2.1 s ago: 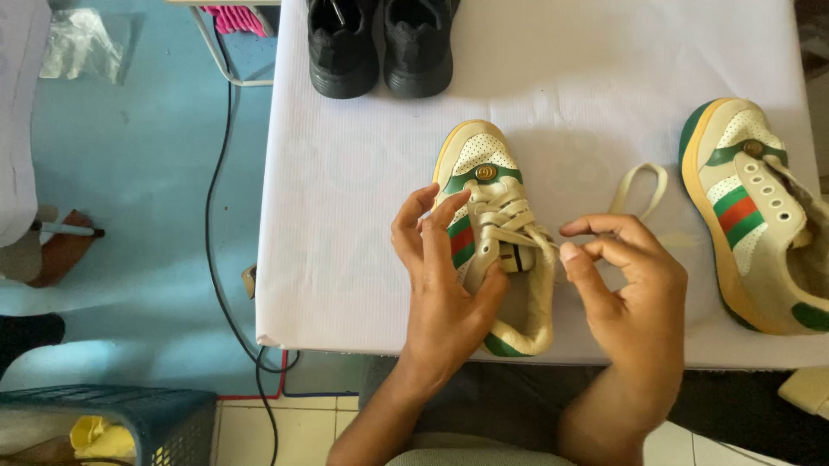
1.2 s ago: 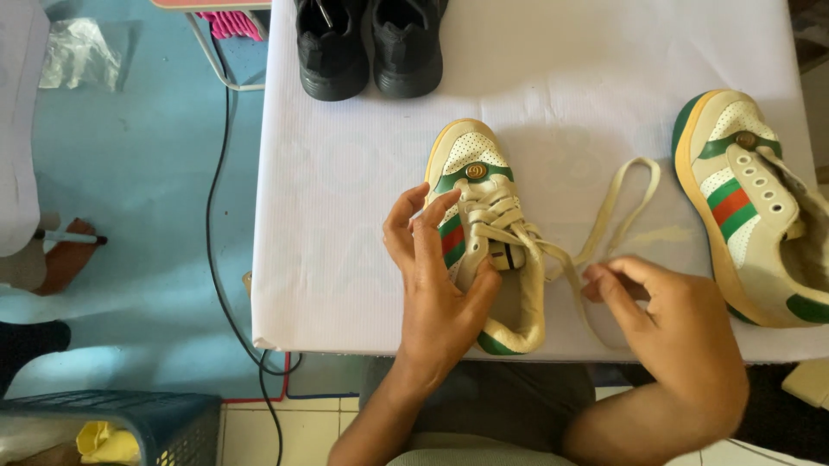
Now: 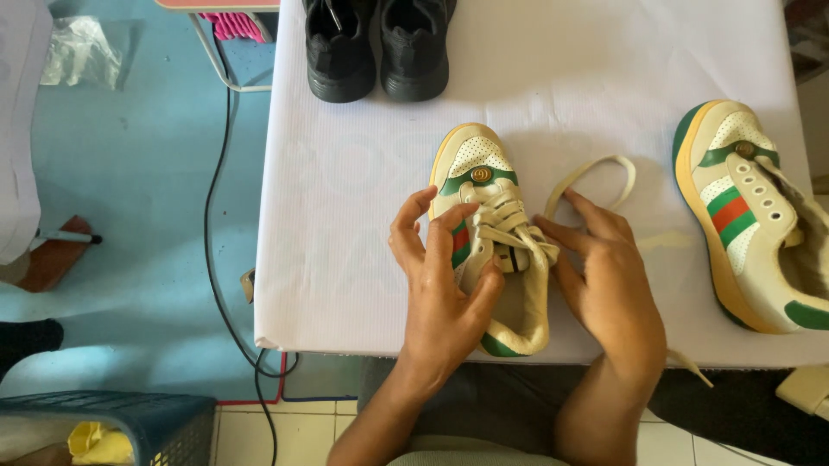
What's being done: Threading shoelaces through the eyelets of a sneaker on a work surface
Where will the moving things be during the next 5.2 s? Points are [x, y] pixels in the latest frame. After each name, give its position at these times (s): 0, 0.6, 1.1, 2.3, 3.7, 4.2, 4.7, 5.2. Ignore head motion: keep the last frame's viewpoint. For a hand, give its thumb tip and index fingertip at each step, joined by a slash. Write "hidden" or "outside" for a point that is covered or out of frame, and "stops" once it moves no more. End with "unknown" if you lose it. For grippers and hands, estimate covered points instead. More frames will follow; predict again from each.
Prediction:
cream flat shoelace: [516, 229] [517, 231] [508, 230] [505, 224] [496, 231] stops
left hand: [487, 269]/[478, 212] [465, 272]/[473, 234] [486, 261]/[485, 232] [434, 256]/[440, 226] [469, 271]/[471, 251] [468, 270]/[472, 248] [477, 265]/[476, 246] [377, 235]/[384, 241]
right hand: [550, 248]/[535, 217] [647, 201]/[691, 147] [557, 259]/[558, 208] [629, 210]/[624, 206] [505, 261]/[507, 266] [496, 261]/[496, 268] [494, 258]/[492, 260] [511, 280]/[525, 240]

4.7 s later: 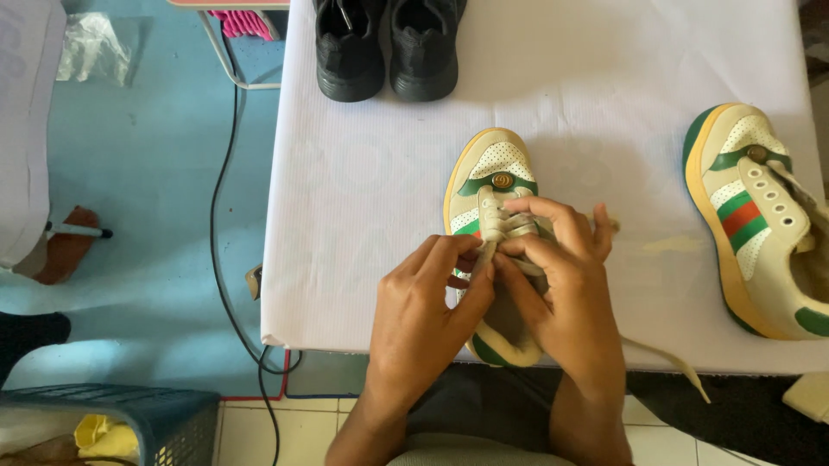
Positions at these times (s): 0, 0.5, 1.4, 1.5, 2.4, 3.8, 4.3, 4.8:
left hand: [483, 266]/[483, 247] [383, 235]/[390, 241] [345, 231]/[361, 234] [311, 220]/[316, 231] [465, 247]/[457, 227] [479, 224]/[484, 225] [477, 235]/[484, 230] [466, 227]/[471, 226]
right hand: [501, 259]/[498, 261] [517, 282]/[531, 243] [534, 280]/[564, 219] [532, 279]/[561, 219] [528, 274]/[547, 253] [542, 233]/[537, 234] stops

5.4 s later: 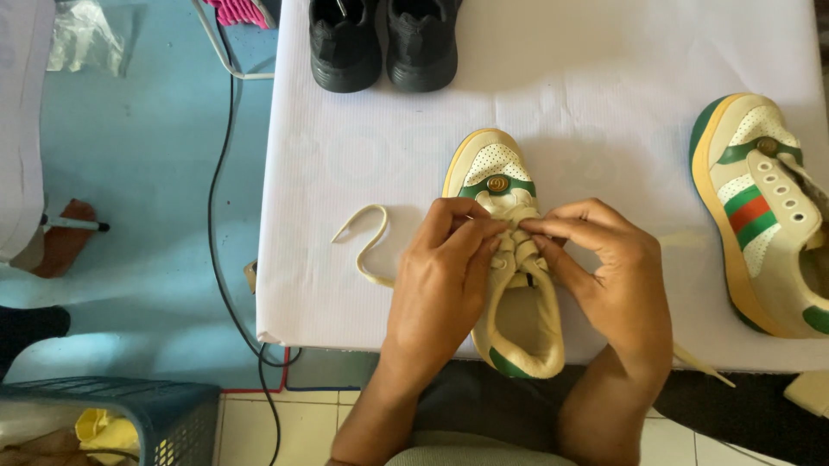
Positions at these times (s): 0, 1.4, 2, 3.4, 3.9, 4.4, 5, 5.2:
left hand: [489, 237]/[501, 225] [487, 232]/[481, 223] [468, 230]/[465, 231] [453, 243]/[462, 245] [475, 251]/[476, 242] [468, 246]/[461, 220] [401, 242]/[398, 252] [390, 232]/[380, 227]
right hand: [537, 236]/[524, 222] [540, 229]/[540, 222] [555, 230]/[554, 221] [567, 250]/[560, 255] [554, 258]/[543, 246] [567, 248]/[563, 241] [629, 243]/[627, 259] [622, 249]/[636, 222]

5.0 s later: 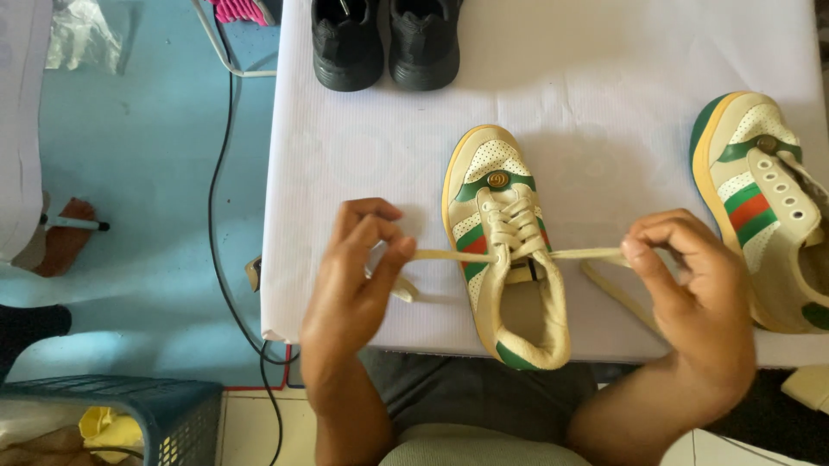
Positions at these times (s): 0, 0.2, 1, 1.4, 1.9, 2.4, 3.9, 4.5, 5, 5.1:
left hand: [406, 239]/[403, 250] [396, 229]/[386, 224] [488, 276]/[480, 186] [492, 280]/[480, 198] [492, 249]/[493, 228] [504, 267]/[504, 236] [501, 287]/[476, 252] [492, 252]/[489, 248] [463, 230]/[478, 216] [479, 232]/[496, 219]
right hand: [632, 239]/[630, 256] [625, 246]/[639, 219] [557, 262]/[546, 212] [555, 279]/[542, 218] [543, 262]/[540, 219] [548, 256]/[543, 212] [535, 290]/[534, 213] [540, 254]/[537, 251] [562, 226]/[547, 222] [544, 232]/[528, 223]

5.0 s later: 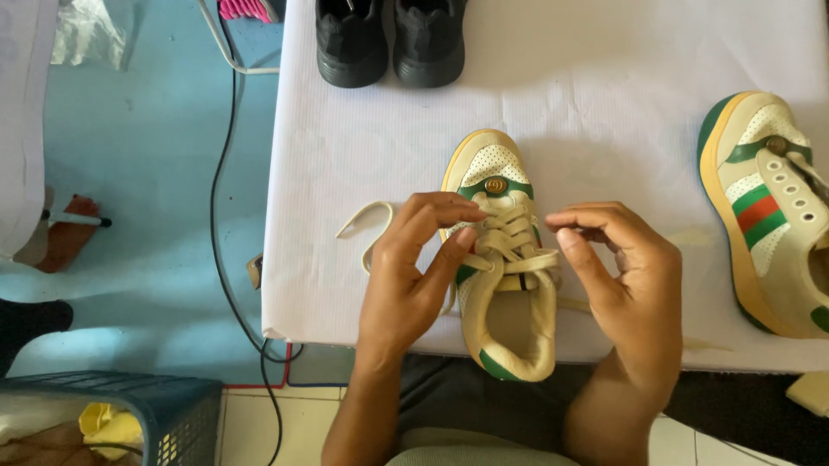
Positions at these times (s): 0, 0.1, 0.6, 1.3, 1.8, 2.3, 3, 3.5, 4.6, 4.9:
left hand: [466, 230]/[481, 217] [482, 232]/[499, 220] [477, 240]/[489, 233] [484, 237]/[496, 234] [477, 233]/[481, 227] [479, 223]/[496, 221] [474, 226]/[479, 225] [475, 227]/[484, 226] [471, 208]/[484, 209] [461, 217]/[476, 210]
right hand: [566, 227]/[551, 223] [548, 233]/[532, 223] [531, 238]/[528, 237] [535, 241]/[523, 231] [560, 234]/[544, 237] [527, 230]/[515, 216] [547, 228]/[539, 226] [531, 224]/[524, 223] [524, 209]/[519, 209] [539, 207]/[532, 207]

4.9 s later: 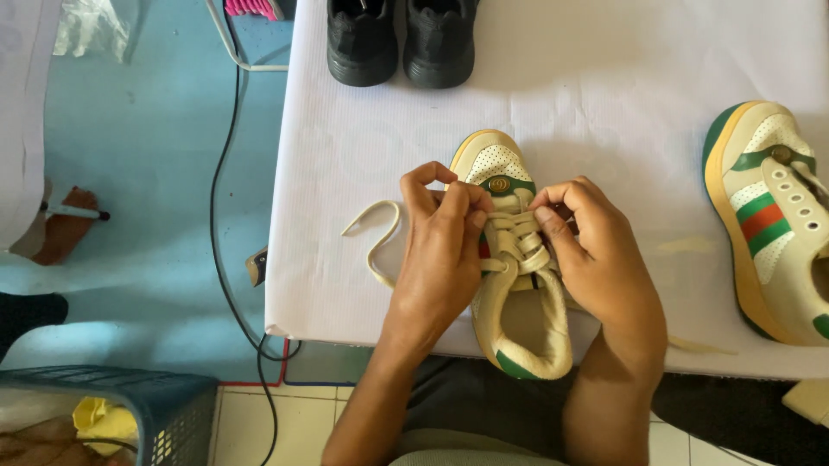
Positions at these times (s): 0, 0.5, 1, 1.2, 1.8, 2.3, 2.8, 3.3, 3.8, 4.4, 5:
left hand: [469, 218]/[483, 211] [521, 293]/[482, 257] [497, 281]/[479, 260] [479, 285]/[473, 264] [487, 276]/[479, 265] [473, 278]/[469, 271] [472, 272]/[492, 262] [488, 263]/[511, 269] [498, 242]/[494, 227] [486, 283]/[482, 210] [495, 287]/[488, 229]
right hand: [546, 210]/[538, 210] [562, 289]/[584, 226] [552, 273]/[564, 245] [567, 275]/[565, 252] [556, 267]/[569, 254] [560, 262]/[550, 243] [556, 259]/[548, 252] [558, 264]/[531, 256] [555, 276]/[555, 216] [552, 268]/[535, 200] [552, 269]/[536, 200]

